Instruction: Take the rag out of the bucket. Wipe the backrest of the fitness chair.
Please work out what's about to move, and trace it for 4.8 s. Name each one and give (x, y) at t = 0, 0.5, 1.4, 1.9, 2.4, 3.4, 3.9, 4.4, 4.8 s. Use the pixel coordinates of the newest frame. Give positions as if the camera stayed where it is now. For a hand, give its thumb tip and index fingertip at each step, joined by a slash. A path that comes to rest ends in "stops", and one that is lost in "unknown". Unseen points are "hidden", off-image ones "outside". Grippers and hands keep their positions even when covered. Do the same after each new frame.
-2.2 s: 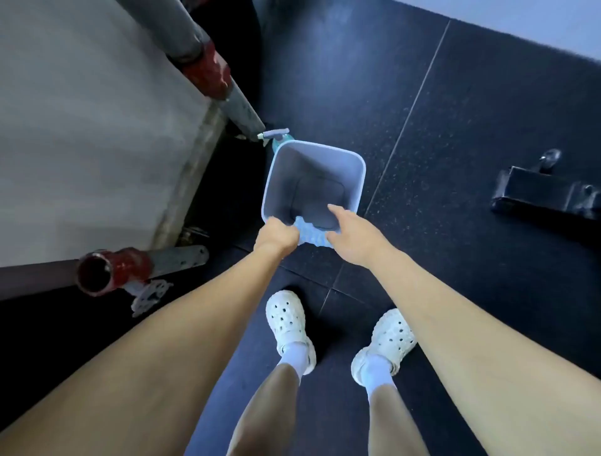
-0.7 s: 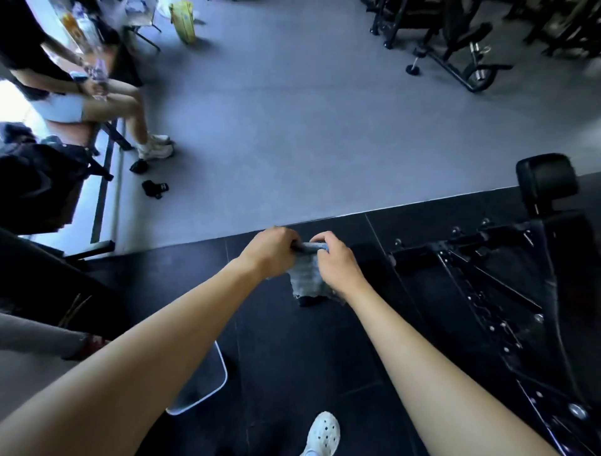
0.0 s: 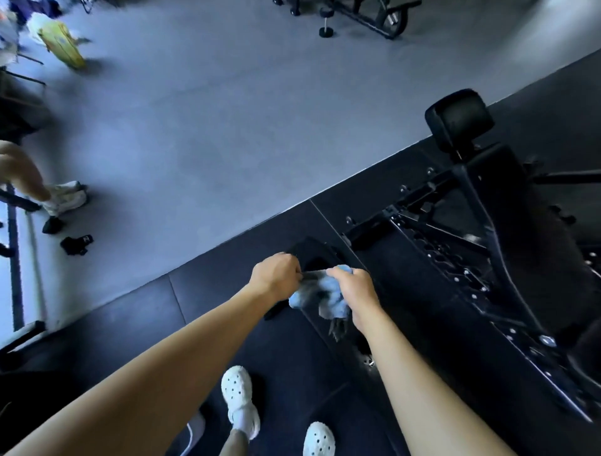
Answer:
light blue cleaning rag: (321, 293) (319, 277) (314, 261) (311, 262) (314, 250) (286, 254) (277, 258) stops
left hand: (291, 274)/(294, 279) (283, 261)/(277, 270) (278, 265)/(274, 270) (280, 275)/(280, 273) (280, 274)/(276, 270) (280, 276)/(273, 273) (277, 275)/(267, 272) stops
right hand: (326, 273)/(328, 284) (330, 261)/(329, 260) (311, 271)/(306, 262) (305, 269)/(304, 258) (308, 257)/(306, 247) (275, 260)/(271, 256) (272, 266)/(274, 272) (274, 270)/(275, 276) (277, 269)/(270, 264)

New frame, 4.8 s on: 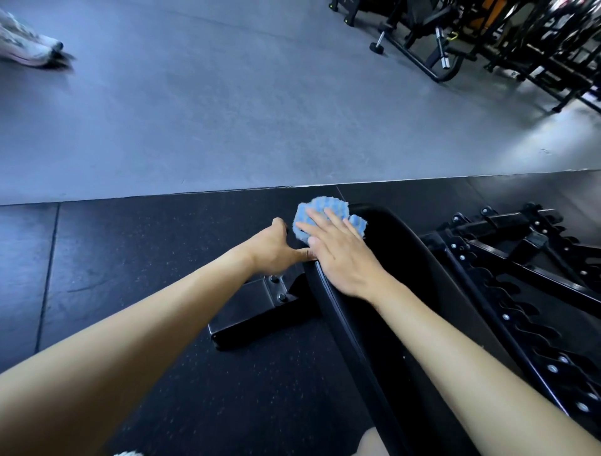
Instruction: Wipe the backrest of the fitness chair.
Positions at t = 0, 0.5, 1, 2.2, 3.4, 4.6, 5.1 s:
light blue cleaning rag: (326, 219) (349, 218) (386, 214) (380, 214) (381, 221) (307, 247) (303, 262)
left hand: (322, 252)/(286, 234) (327, 247)/(308, 220) (328, 229)/(318, 212) (327, 223)/(320, 212) (314, 226)/(318, 209) (247, 258)/(264, 254) (260, 261)/(269, 257)
right hand: (316, 237)/(299, 223) (347, 232)/(338, 210) (375, 220)/(367, 202) (368, 226)/(362, 206) (356, 233)/(359, 211) (298, 303)/(311, 297) (302, 308)/(322, 307)

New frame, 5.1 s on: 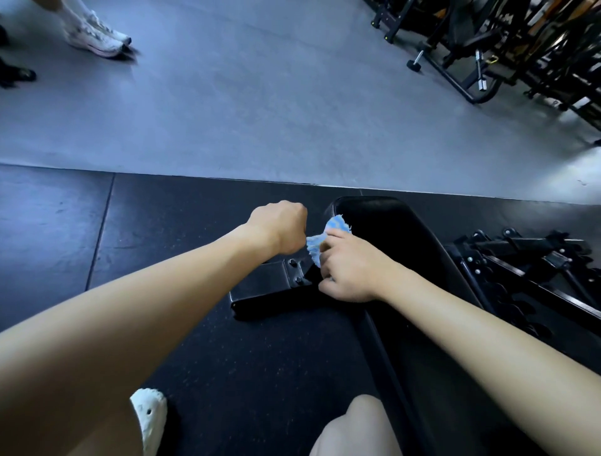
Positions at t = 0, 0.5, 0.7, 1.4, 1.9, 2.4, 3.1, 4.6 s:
light blue cleaning rag: (326, 237) (331, 234) (335, 231) (328, 243) (314, 222) (324, 253) (328, 269) (426, 240)
left hand: (290, 229)/(297, 229) (317, 224)/(304, 227) (318, 220)/(305, 222) (307, 228)/(304, 226) (298, 229)/(296, 226) (303, 222)/(301, 218) (326, 223)/(326, 218) (406, 263)/(400, 247)
right hand: (321, 274)/(338, 280) (327, 258)/(329, 272) (324, 264)/(326, 274) (333, 273)/(341, 281) (315, 215)/(325, 231) (333, 280)/(345, 286) (344, 284)/(330, 285) (433, 216)/(419, 236)

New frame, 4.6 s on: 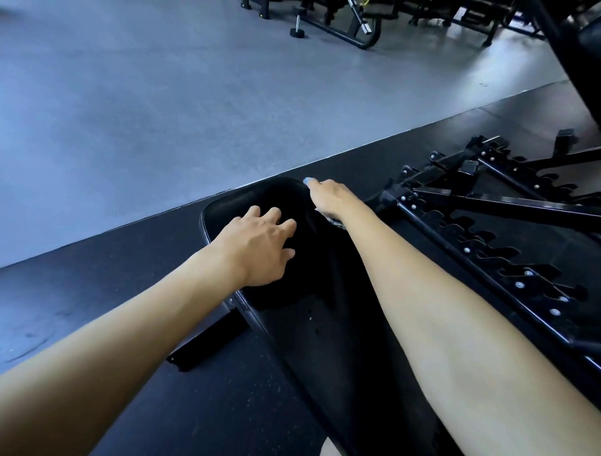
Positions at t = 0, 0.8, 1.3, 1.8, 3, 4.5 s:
light blue cleaning rag: (324, 207) (299, 179) (318, 189) (372, 239) (217, 257) (240, 322)
left hand: (295, 246)/(288, 229) (294, 246)/(289, 227) (293, 248)/(288, 228) (292, 247)/(286, 230) (200, 314)/(207, 303) (198, 343)/(200, 325)
right hand: (316, 181)/(318, 205) (309, 179)/(311, 190) (329, 189)/(325, 193) (360, 262)/(372, 250) (216, 287)/(211, 257) (249, 356)/(253, 326)

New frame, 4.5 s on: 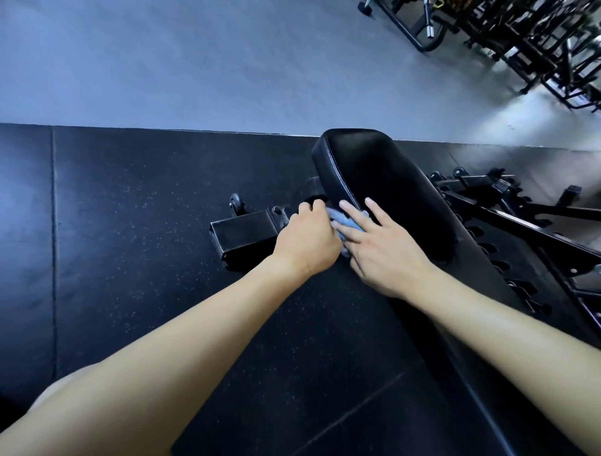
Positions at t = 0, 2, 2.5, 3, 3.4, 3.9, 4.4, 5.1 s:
light blue cleaning rag: (345, 227) (414, 231) (418, 241) (423, 251) (383, 206) (380, 200) (487, 250) (472, 222)
left hand: (326, 226)/(322, 216) (386, 242)/(360, 204) (383, 240)/(356, 208) (382, 239)/(351, 214) (379, 237)/(346, 211) (385, 246)/(353, 208) (438, 254)/(414, 244) (458, 262)/(449, 251)
right hand: (351, 251)/(349, 234) (418, 261)/(407, 228) unknown

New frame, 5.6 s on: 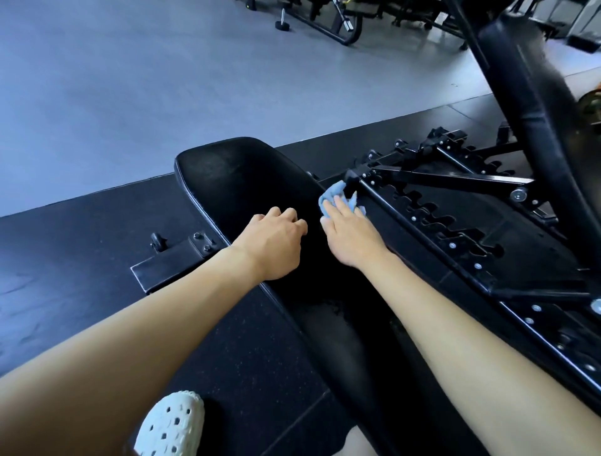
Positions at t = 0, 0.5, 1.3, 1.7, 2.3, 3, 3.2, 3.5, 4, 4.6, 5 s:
light blue cleaning rag: (337, 199) (325, 189) (378, 248) (351, 222) (339, 213) (349, 207) (358, 220) (385, 249) (381, 260) (287, 207) (284, 190)
left hand: (297, 233)/(303, 228) (296, 221)/(307, 214) (288, 220)/(297, 219) (288, 218)/(298, 222) (288, 221)/(305, 218) (291, 221)/(300, 225) (293, 222)/(300, 223) (288, 227)/(298, 227) (290, 233)/(304, 222) (255, 235)/(269, 236) (206, 246)/(217, 247)
right hand: (326, 217)/(328, 213) (325, 190)/(326, 201) (352, 195)/(357, 210) (331, 176)/(332, 196) (323, 168)/(324, 186) (341, 180)/(328, 198) (347, 190)/(338, 204) (371, 213)/(370, 220) (375, 220)/(374, 242) (285, 251)/(269, 217) (267, 218)/(268, 194)

